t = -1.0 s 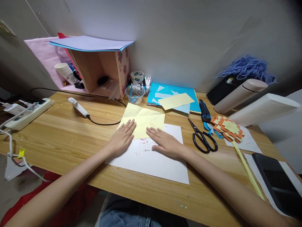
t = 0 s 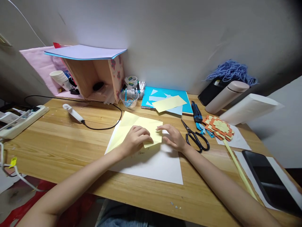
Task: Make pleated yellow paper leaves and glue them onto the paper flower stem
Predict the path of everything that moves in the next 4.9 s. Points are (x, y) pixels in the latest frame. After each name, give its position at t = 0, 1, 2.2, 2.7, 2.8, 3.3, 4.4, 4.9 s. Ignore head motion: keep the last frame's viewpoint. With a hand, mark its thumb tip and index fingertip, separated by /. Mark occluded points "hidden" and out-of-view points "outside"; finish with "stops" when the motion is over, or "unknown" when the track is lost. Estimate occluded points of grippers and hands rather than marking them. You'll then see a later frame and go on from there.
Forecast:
large creased yellow paper sheet: (137, 128) (138, 126) (139, 123) stops
left hand: (145, 138)/(151, 142) (124, 137)/(123, 138) (129, 129)/(125, 131) (129, 128)/(125, 131) (129, 128)/(125, 131) (128, 128)/(124, 129) (128, 131)/(121, 134) (128, 131)/(121, 133)
right hand: (163, 138)/(158, 129) (157, 144)/(156, 145) (158, 140)/(162, 143) (158, 140)/(164, 144) (159, 140)/(165, 144) (164, 143)/(164, 143) (165, 142)/(166, 144) (165, 142)/(168, 142)

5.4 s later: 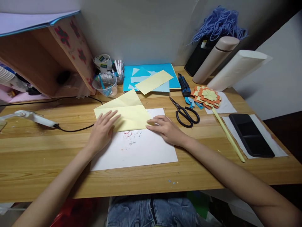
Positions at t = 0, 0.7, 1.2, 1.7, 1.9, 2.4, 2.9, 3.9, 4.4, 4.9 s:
left hand: (115, 125)/(122, 116) (144, 144)/(138, 125) (115, 127)/(106, 116) (115, 125)/(110, 117) (115, 125)/(110, 117) (116, 125)/(112, 116) (146, 155)/(141, 129) (112, 133)/(106, 121) (116, 131)/(108, 137) (116, 131)/(107, 137)
right hand: (156, 128)/(146, 128) (155, 130)/(146, 128) (151, 130)/(146, 128) (148, 129)/(143, 125) (148, 131)/(141, 128) (149, 133)/(139, 129) (149, 134)/(139, 129) (144, 131)/(140, 128) (144, 121)/(147, 123) (143, 121)/(147, 123)

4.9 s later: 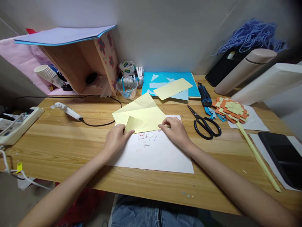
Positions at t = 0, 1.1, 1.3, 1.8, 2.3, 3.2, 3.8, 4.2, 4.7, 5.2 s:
left hand: (133, 130)/(124, 135) (139, 142)/(149, 131) (134, 144)/(141, 132) (129, 147)/(134, 133) (129, 147)/(134, 133) (128, 147)/(133, 133) (126, 146)/(126, 135) stops
right hand: (160, 125)/(164, 127) (165, 125)/(164, 125) (169, 125)/(167, 125) (181, 122)/(176, 121) (175, 126)/(176, 127) (171, 138)/(161, 133) (175, 139)/(166, 131) (147, 140)/(140, 136) (146, 138)/(145, 138) unknown

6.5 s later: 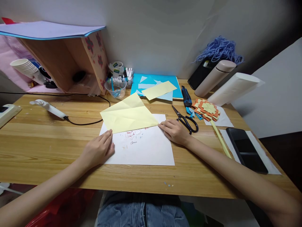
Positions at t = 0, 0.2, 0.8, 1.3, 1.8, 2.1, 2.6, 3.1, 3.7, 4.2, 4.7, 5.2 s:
large creased yellow paper sheet: (129, 115) (129, 115) (129, 115) (129, 115) (131, 116) (128, 117) (157, 98) (157, 99) (144, 93) (134, 82) (144, 63) (145, 68)
black scissors: (185, 120) (185, 120) (185, 120) (185, 120) (185, 120) (185, 120) (185, 120) (185, 120) (180, 122) (182, 113) (166, 127) (165, 128)
left hand: (113, 143)/(115, 136) (112, 143)/(115, 135) (112, 143)/(114, 135) (112, 144)/(115, 136) (118, 131)/(116, 120) (109, 132)/(114, 136) (142, 115)/(145, 111) (160, 113)/(157, 111) (147, 107)/(144, 105) (146, 97)/(143, 96) (154, 89)/(151, 84) (155, 92)/(153, 88)
right hand: (163, 129)/(157, 127) (163, 129)/(158, 127) (163, 129)/(157, 127) (165, 128)/(159, 126) (147, 114)/(148, 110) (148, 111)/(149, 112) (169, 110)/(171, 113) (178, 109)/(176, 112) (182, 123)/(186, 121) (177, 116)/(181, 117) (171, 122)/(156, 130) (166, 123)/(156, 131)

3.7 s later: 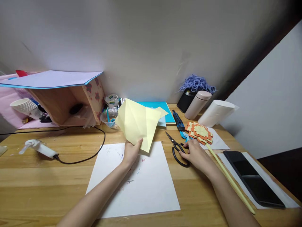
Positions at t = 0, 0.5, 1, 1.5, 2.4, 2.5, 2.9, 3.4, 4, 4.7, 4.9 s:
large creased yellow paper sheet: (139, 124) (129, 116) (136, 102) (138, 106) (137, 107) (137, 107) (137, 107) (137, 107) (137, 106) (141, 110) (140, 110)
black scissors: (178, 150) (178, 142) (163, 163) (163, 163) (163, 162) (163, 163) (163, 163) (162, 162) stops
left hand: (143, 138)/(140, 135) (141, 130)/(138, 127) (147, 124)/(144, 118) (148, 126)/(146, 121) (148, 127)/(145, 121) (148, 127)/(145, 121) (148, 127)/(146, 122) (148, 127)/(147, 122) (148, 127)/(146, 122) (150, 129)/(148, 124) (150, 129)/(148, 124)
right hand: (180, 150)/(184, 148) (173, 146)/(177, 145) (168, 156)/(154, 164) (163, 157)/(155, 166) (163, 157)/(155, 165) (163, 157)/(154, 165) (163, 157)/(154, 165) (160, 159)/(157, 167) (158, 159)/(157, 166) (160, 158)/(157, 166) (160, 158)/(157, 166)

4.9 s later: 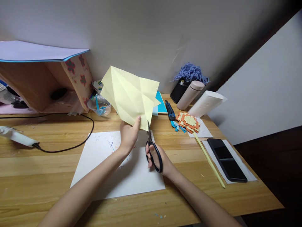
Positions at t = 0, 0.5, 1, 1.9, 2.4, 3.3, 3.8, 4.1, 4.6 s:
large creased yellow paper sheet: (131, 96) (130, 98) (128, 98) (126, 100) (131, 102) (131, 102) (132, 102) (132, 102) (135, 104)
black scissors: (151, 147) (151, 147) (150, 145) (146, 139) (149, 141) (149, 140) (151, 140) stops
right hand: (150, 145)/(146, 153) (149, 145)/(146, 153) (146, 143)/(146, 150) (143, 136)/(142, 145) (148, 136)/(144, 146) (146, 138)/(146, 146) (148, 137)/(146, 145) stops

